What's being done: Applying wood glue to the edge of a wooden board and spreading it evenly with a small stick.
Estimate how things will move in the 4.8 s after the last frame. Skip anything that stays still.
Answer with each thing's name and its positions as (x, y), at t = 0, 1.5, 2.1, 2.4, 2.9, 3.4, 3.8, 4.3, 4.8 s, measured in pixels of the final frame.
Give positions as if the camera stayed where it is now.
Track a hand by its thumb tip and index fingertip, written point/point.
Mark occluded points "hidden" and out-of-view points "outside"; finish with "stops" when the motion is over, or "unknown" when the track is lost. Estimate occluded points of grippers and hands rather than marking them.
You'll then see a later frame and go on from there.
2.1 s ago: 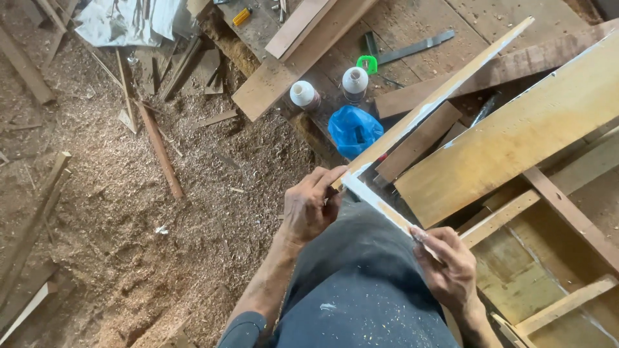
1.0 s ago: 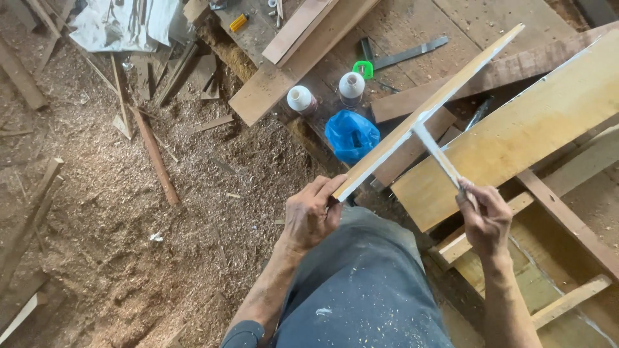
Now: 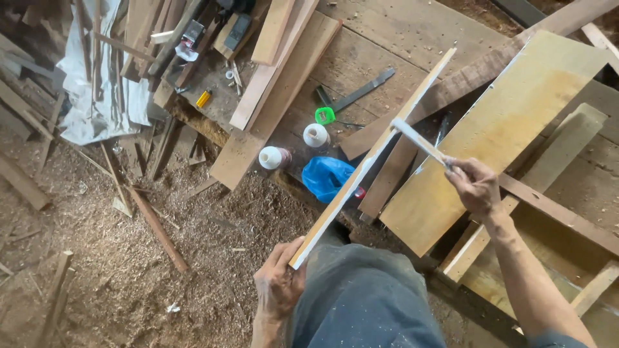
light brown wooden board: (375, 154) (382, 173) (392, 128) stops
small glue-spreading stick: (424, 145) (461, 177) (320, 162) (271, 156) (217, 197) (167, 253) (225, 288) (290, 262) (258, 225)
white glue bottle with red label: (275, 159) (275, 159) (275, 159) (274, 152) (219, 168) (208, 184) (193, 231) (204, 263) (188, 200)
left hand: (307, 255)/(300, 237) (323, 264)/(331, 256) (316, 195)/(291, 188) (285, 152)/(262, 147) (238, 169)/(206, 160) (238, 194)/(209, 168) (231, 231)/(202, 205) (254, 240)/(192, 229) (203, 173)/(201, 184)
right hand: (450, 172)/(447, 163) (460, 210)/(460, 201) (339, 173)/(340, 166) (285, 155)/(283, 154) (233, 208)/(234, 203) (188, 281)/(179, 271) (249, 311)/(247, 304) (294, 267)/(302, 268) (280, 240)/(273, 248)

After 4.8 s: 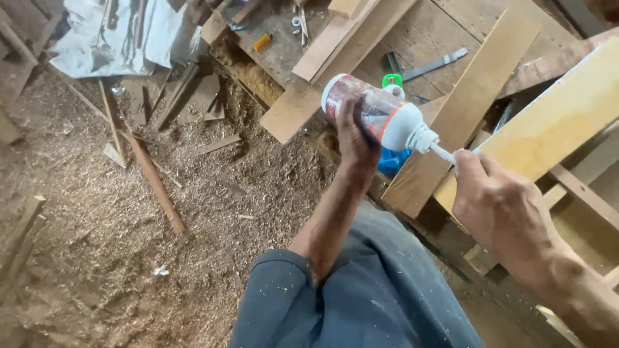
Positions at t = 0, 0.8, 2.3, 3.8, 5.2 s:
light brown wooden board: (466, 106) (466, 106) (466, 106) (444, 146) (458, 143)
small glue-spreading stick: (443, 154) (437, 142) (445, 175) (456, 183) (471, 194)
white glue bottle with red label: (377, 113) (375, 89) (350, 114) stops
left hand: (360, 96)/(356, 108) (359, 65)/(365, 65) (337, 103)/(349, 106) (376, 228)/(380, 236) (390, 235)/(395, 247)
right hand: (474, 170)/(466, 177) (440, 152)/(447, 145) (457, 213)/(445, 213) (478, 215)/(479, 202) (505, 216)/(500, 206)

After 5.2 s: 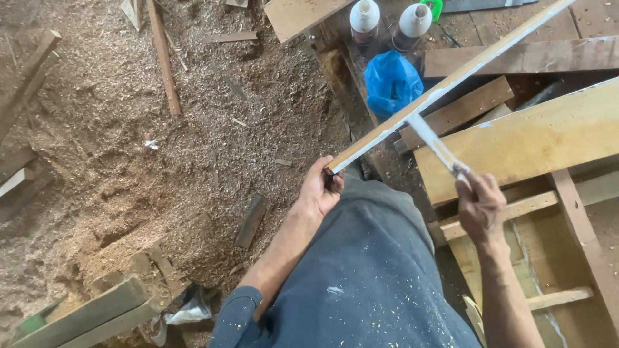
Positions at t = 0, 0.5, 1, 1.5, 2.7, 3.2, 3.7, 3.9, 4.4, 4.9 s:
light brown wooden board: (451, 83) (450, 76) (469, 72) (491, 59) (450, 59) (453, 56) (455, 52) (454, 54) (477, 31) (479, 19)
small glue-spreading stick: (437, 148) (371, 191) (478, 104) (540, 63) (590, 16) (606, 8) (583, 24) (583, 24) (612, 3) (400, 117)
left hand: (330, 156)/(331, 170) (330, 155)/(330, 170) (331, 159)/(337, 162) (327, 157)/(330, 162) (283, 157)/(290, 164) unknown
right hand: (461, 183)/(461, 169) (408, 218)/(402, 207) (496, 141)/(494, 132) (547, 99)/(548, 87) (592, 53)/(593, 42) (618, 44)/(612, 30) (599, 52)/(584, 52) (600, 50)/(588, 49) outside/(612, 30) (439, 140)/(436, 134)

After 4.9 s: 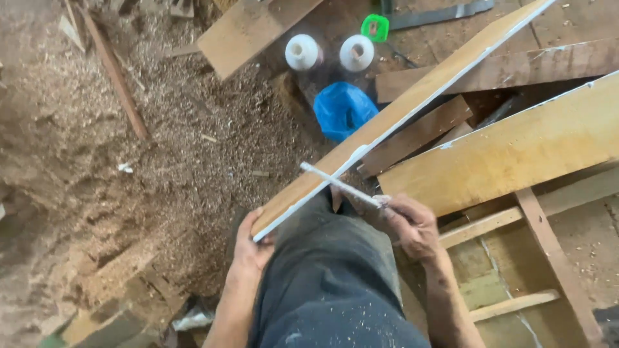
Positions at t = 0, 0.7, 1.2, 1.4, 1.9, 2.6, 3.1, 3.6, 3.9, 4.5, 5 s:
light brown wooden board: (401, 112) (378, 176) (382, 183) (381, 181) (375, 183) (372, 196) (376, 198) (382, 189) (391, 161) (390, 162) (371, 184)
small glue-spreading stick: (344, 187) (346, 258) (447, 202) (442, 215) (429, 226) (417, 247) (348, 318) (429, 247) (342, 269) (460, 139) (431, 184)
left hand: (263, 208)/(265, 213) (265, 230)/(269, 217) (271, 234)/(273, 223) (271, 236)/(275, 217) (272, 235)/(274, 220) (276, 245)/(278, 232) (279, 249)/(280, 233) (279, 241)/(283, 226) (280, 231)/(286, 235) (283, 232)/(289, 240) (269, 241)/(284, 242)
right hand: (384, 211)/(381, 205) (392, 271)/(390, 274) (483, 243)/(480, 225) (474, 255)/(471, 241) (462, 269)/(459, 252) (453, 289)/(451, 274) outside/(382, 345) (460, 300)/(460, 284) (369, 303)/(371, 299) (463, 174)/(471, 165) (448, 225)/(453, 211)

